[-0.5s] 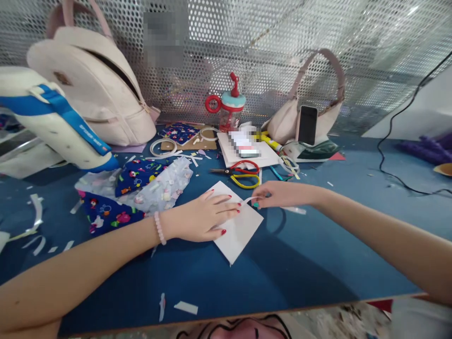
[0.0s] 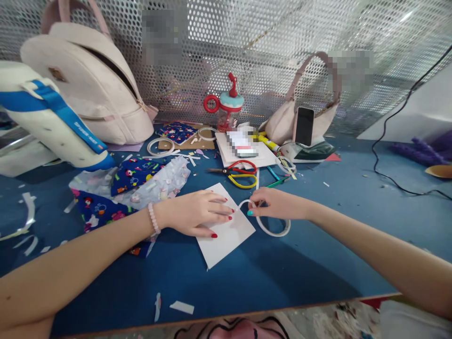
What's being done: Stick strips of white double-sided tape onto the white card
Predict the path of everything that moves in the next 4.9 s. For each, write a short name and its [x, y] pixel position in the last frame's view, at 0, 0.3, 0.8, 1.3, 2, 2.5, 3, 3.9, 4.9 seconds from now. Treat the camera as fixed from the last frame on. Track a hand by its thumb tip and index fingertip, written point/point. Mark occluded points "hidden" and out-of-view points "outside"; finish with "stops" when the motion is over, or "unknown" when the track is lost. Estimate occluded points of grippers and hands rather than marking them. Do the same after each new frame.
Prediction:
white square card: [220, 224] [220, 224] [222, 224] [221, 225] [219, 225] [223, 221] [222, 211] [197, 227] [194, 222]
roll of white double-sided tape: [273, 219] [274, 221] [287, 221] [283, 217] [283, 217] [288, 221] [292, 223] [273, 227] [273, 227]
green craft knife: [275, 184] [275, 184] [275, 184] [275, 184] [275, 184] [275, 184] [275, 184] [271, 185] [237, 205]
left hand: [214, 237]/[230, 225] [215, 236]/[232, 220] [216, 238]/[231, 224] [215, 237]/[231, 224] [224, 232]/[241, 224] [221, 217]/[227, 189] [212, 185]/[212, 158] [181, 255]/[212, 214] [207, 239]/[222, 202]
right hand: [246, 211]/[254, 213] [241, 207]/[241, 209] [245, 212]/[249, 213] [245, 210]/[248, 213] [243, 210]/[248, 211] [247, 209]/[245, 210] [253, 203]/[254, 204] [282, 186]/[272, 183] [239, 206]/[241, 203]

